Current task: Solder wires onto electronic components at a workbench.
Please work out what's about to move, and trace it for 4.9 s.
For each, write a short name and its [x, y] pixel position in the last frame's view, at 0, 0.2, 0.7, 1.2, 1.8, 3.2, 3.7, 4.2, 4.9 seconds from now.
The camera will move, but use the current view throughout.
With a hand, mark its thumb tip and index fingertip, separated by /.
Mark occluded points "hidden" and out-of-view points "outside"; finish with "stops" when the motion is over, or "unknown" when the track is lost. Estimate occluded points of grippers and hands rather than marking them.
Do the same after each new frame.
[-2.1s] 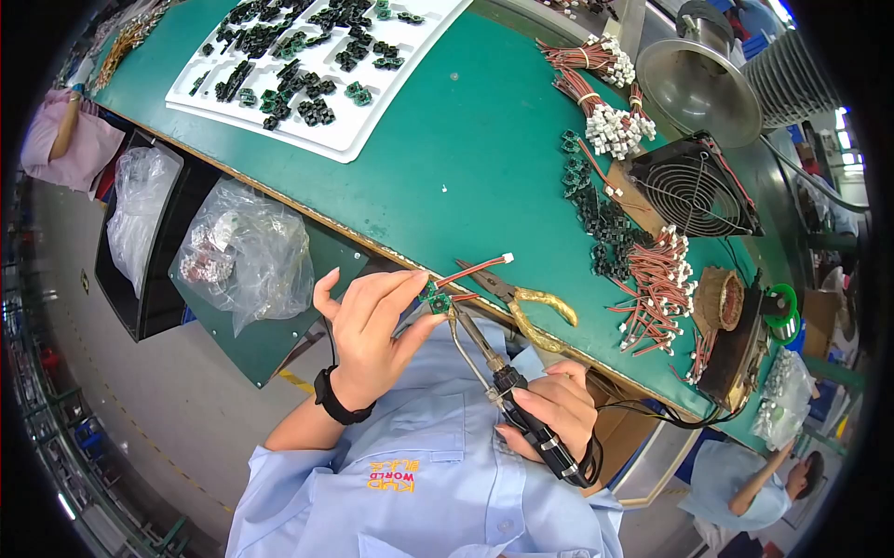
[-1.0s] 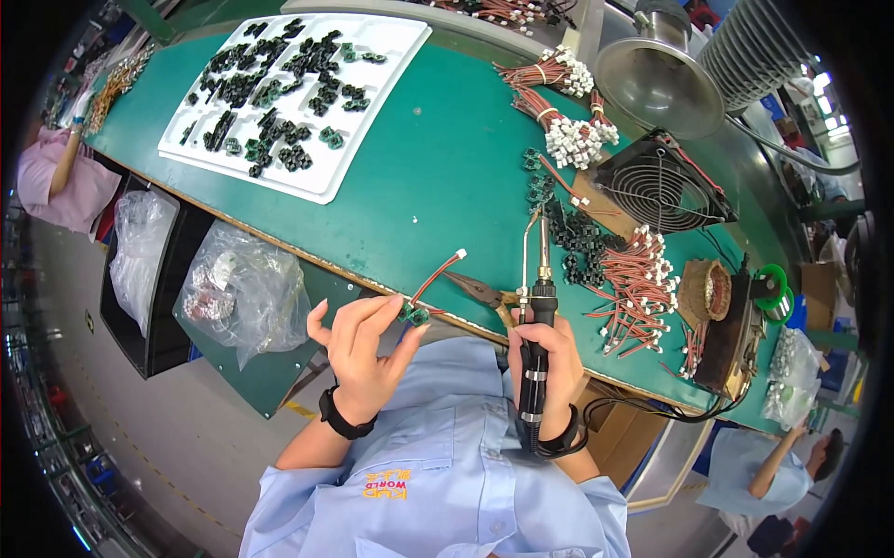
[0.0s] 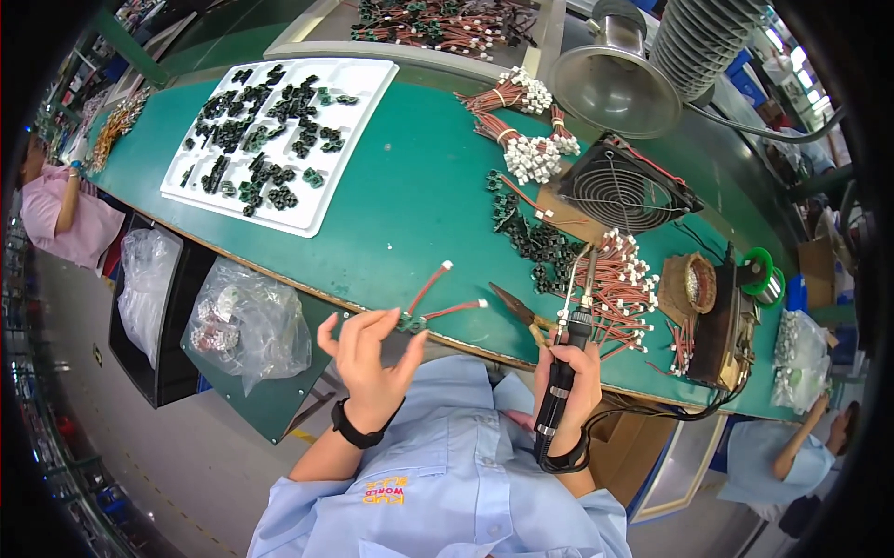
black soldering iron: [568, 356] [547, 347] [524, 309] [535, 340] [535, 366] [540, 361] [538, 371] [540, 397] [544, 387]
small green circuit board with red lead: [411, 322] [420, 325] [432, 318] [429, 312] [430, 313] [449, 328] stops
yellow-handled pliers: [536, 322] [506, 320] [483, 314] [506, 322] stops
single red wire with white plug: [454, 308] [457, 310] [465, 313] [453, 311] [467, 310] [474, 326] [474, 326] [479, 324] [469, 328]
left hand: [424, 336]/[400, 314] [425, 336]/[403, 313] [438, 328]/[418, 302] [432, 327]/[414, 299] [432, 330]/[415, 301] [450, 345]/[436, 317] stops
right hand: [543, 348]/[559, 347] [524, 351]/[540, 349] [477, 338]/[506, 295] [543, 376]/[547, 331] [540, 406]/[548, 370] [527, 409]/[548, 365] [529, 423]/[545, 380] [533, 435]/[546, 403] [537, 430]/[552, 394]

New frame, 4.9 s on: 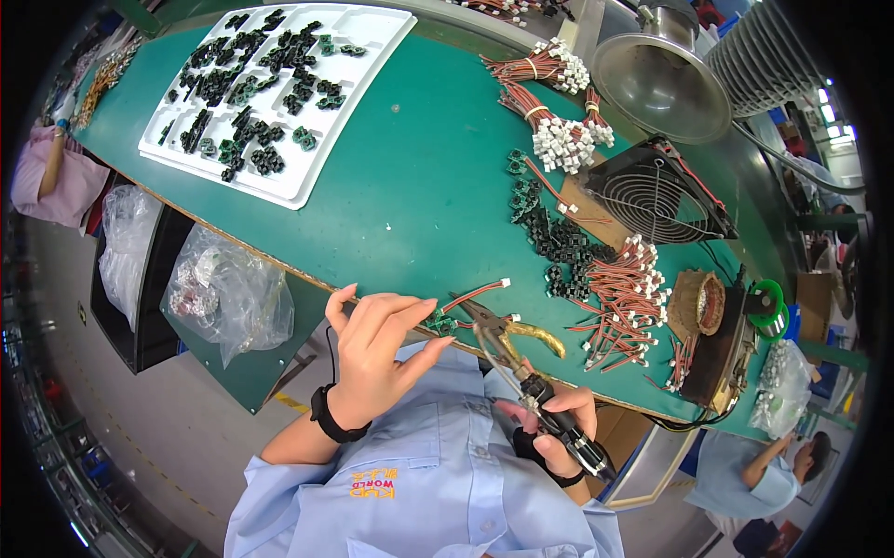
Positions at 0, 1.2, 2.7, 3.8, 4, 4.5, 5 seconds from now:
black soldering iron: [542, 395] [517, 331] [663, 393] [623, 377] [549, 339] [528, 331] [582, 174]
small green circuit board with red lead: [440, 322] [331, 265] [397, 167] [385, 245] [374, 268] [413, 295] [414, 290]
yellow-handled pliers: [508, 328] [508, 328] [508, 328] [508, 328] [508, 328] [497, 311] [496, 312]
single red wire with white plug: [469, 325] [391, 249] [455, 191] [438, 263] [429, 273] [457, 288] [458, 284]
left hand: [441, 340]/[429, 306] [348, 279]/[324, 248] [394, 188]/[384, 150] [385, 270]/[374, 235] [382, 288]/[364, 256] [415, 311]/[396, 283] [421, 309]/[400, 282]
right hand: [530, 440]/[549, 404] [496, 356]/[518, 345] [637, 391]/[659, 387] [577, 386]/[602, 382] [523, 358]/[546, 353] [503, 350]/[520, 335] [557, 187]/[579, 158]

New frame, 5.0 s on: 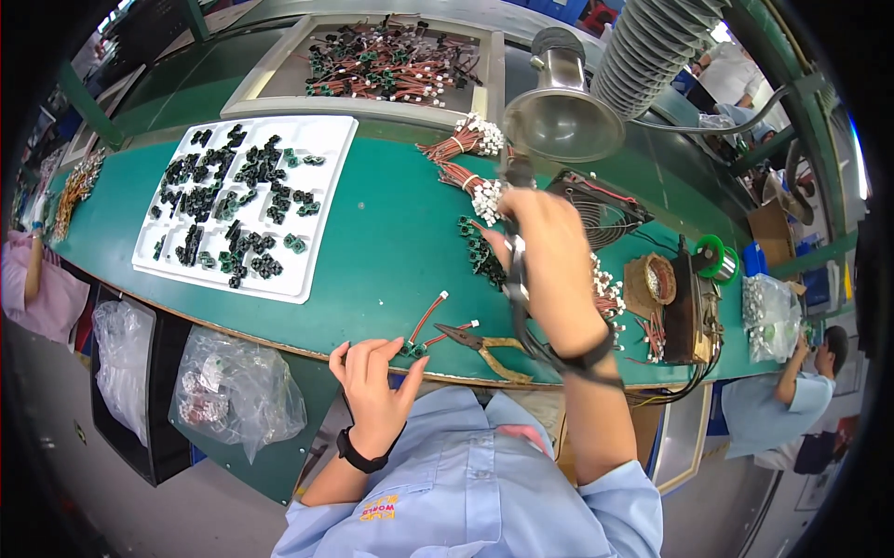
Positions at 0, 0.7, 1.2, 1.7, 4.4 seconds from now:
black soldering iron: [517, 223] [541, 257] [483, 339] [487, 335] [503, 408]
banded bundle of red wires with white plugs: [476, 190] [497, 238] [474, 327] stops
right hand: [502, 238]/[511, 213] [523, 291]/[520, 270] [483, 367]/[477, 351] [487, 365]/[479, 344] [496, 431]/[493, 395]

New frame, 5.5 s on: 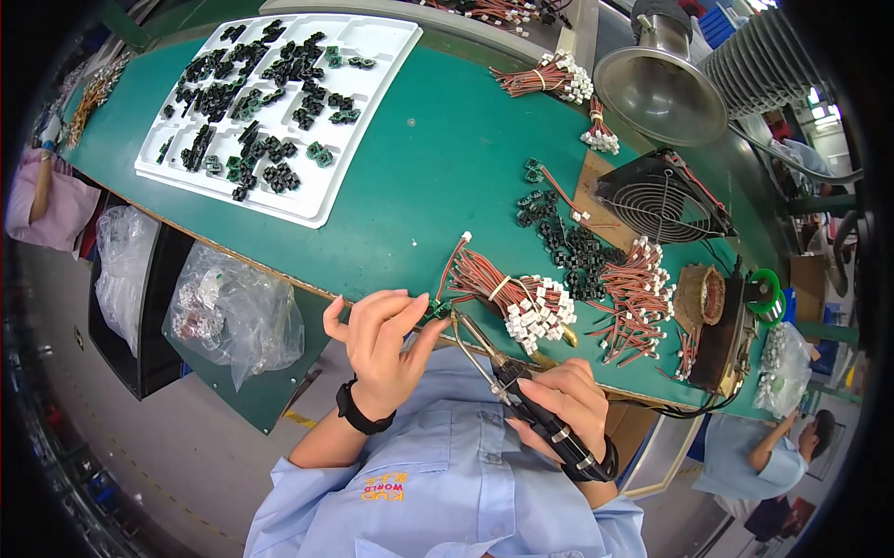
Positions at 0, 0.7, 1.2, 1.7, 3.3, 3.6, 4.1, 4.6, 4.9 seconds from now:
black soldering iron: [528, 398] [526, 394] [525, 395] [526, 396] [526, 395] [527, 398] [553, 408] [660, 396] [684, 379]
small green circuit board with red lead: [437, 308] [434, 306] [433, 306] [431, 304] [432, 304] [430, 304] [390, 299] [354, 243] [378, 176]
left hand: [436, 322]/[423, 300] [435, 321]/[417, 295] [438, 323]/[418, 296] [438, 323]/[418, 295] [438, 324]/[418, 294] [439, 324]/[417, 291] [403, 319]/[372, 288] [359, 267]/[342, 226] [391, 200]/[393, 153]
right hand: [511, 418]/[522, 383] [509, 418]/[522, 383] [509, 419]/[523, 383] [508, 422]/[523, 384] [510, 422]/[521, 384] [509, 424]/[521, 387] [536, 443]/[563, 396] [632, 416]/[667, 390] [675, 367]/[702, 354]

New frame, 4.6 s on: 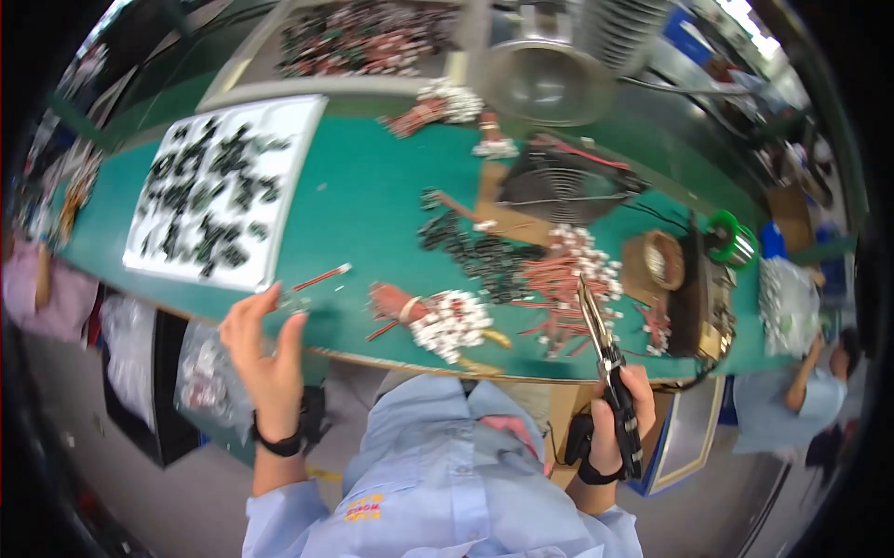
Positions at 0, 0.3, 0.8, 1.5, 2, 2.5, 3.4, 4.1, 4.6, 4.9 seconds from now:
black soldering iron: [613, 377] [653, 351] [643, 357] [643, 371] [675, 392] [687, 423] [632, 363] [656, 372] [648, 367] [621, 350]
small green circuit board with red lead: [293, 300] [298, 242] [359, 145] stops
banded bundle of red wires with white plugs: [426, 315] [426, 315] [426, 315] [426, 315] [426, 315] [426, 315] [423, 315] [417, 144] [443, 138] [436, 143]
single red wire with white plug: [384, 331] [384, 331] [384, 331] [373, 321] [521, 317] hidden hidden hidden hidden hidden
left hand: [294, 318]/[272, 288] [301, 260]/[293, 224] [332, 282]/[327, 254] [358, 333]/[350, 329] [461, 325]/[474, 313] [646, 359]/[660, 326] [386, 310]/[417, 285] [400, 167]/[395, 142] [431, 164]/[423, 135] [554, 326]/[558, 252]
right hand: [588, 403]/[620, 368] [640, 342]/[666, 320] [617, 365]/[635, 348] [613, 381]/[633, 373] [646, 399]/[667, 397] [658, 423]/[678, 422] [599, 378]/[614, 370] [625, 384]/[643, 380] [618, 378]/[637, 373] [597, 355]/[612, 353]

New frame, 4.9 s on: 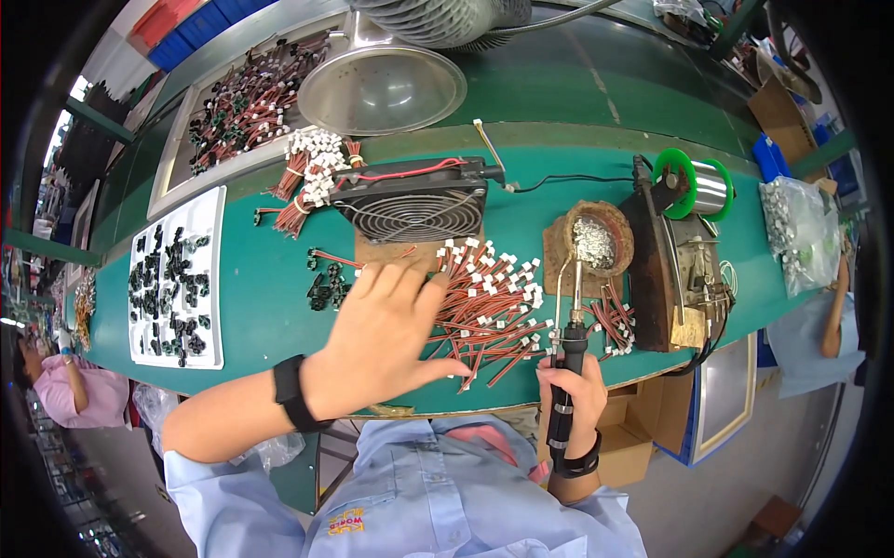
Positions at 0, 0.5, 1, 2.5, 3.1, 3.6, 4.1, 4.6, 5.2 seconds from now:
black soldering iron: [570, 360] [577, 364] [578, 376] [591, 351] [592, 353] [591, 349] [589, 347] [589, 349] [603, 360]
small green circuit board with red lead: [260, 216] [260, 216] [260, 216] [214, 261] [296, 299] [286, 343] [298, 238] [299, 229] [299, 229]
loose pile of red wires with white plugs: [483, 304] [508, 317] [489, 328] stops
left hand: [459, 358]/[443, 277] [498, 368]/[512, 298] [416, 386]/[428, 333] [228, 278]/[212, 256] [300, 323]/[279, 286] [295, 369]/[262, 326] [299, 263]/[284, 229] [319, 352]/[313, 310] [320, 395]/[317, 376]
right hand: [545, 368]/[551, 370] [544, 380]/[557, 381] [544, 385]/[555, 388] [563, 358]/[568, 357] [559, 360]/[567, 357] [566, 354]/[574, 349] [560, 354]/[569, 351] [561, 356]/[577, 346] [578, 367]/[599, 352]

